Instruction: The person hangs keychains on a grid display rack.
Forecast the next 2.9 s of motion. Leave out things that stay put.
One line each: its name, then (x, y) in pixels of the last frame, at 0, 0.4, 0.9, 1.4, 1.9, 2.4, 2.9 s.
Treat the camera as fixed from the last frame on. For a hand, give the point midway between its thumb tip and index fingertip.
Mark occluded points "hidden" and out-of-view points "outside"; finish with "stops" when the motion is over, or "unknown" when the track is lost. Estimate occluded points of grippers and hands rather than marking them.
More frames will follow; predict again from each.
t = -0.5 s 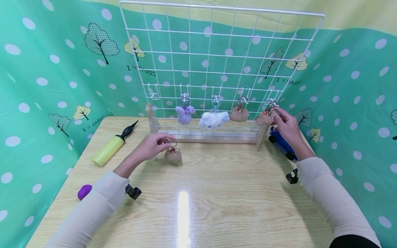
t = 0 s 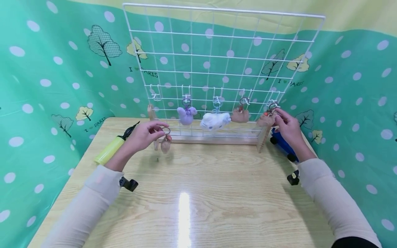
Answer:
brown plush capybara keychain: (166, 145) (163, 133) (157, 124) (158, 118) (160, 114) stops
left hand: (163, 130) (159, 120) (152, 105) (151, 100) (150, 97) (142, 98) (139, 99)

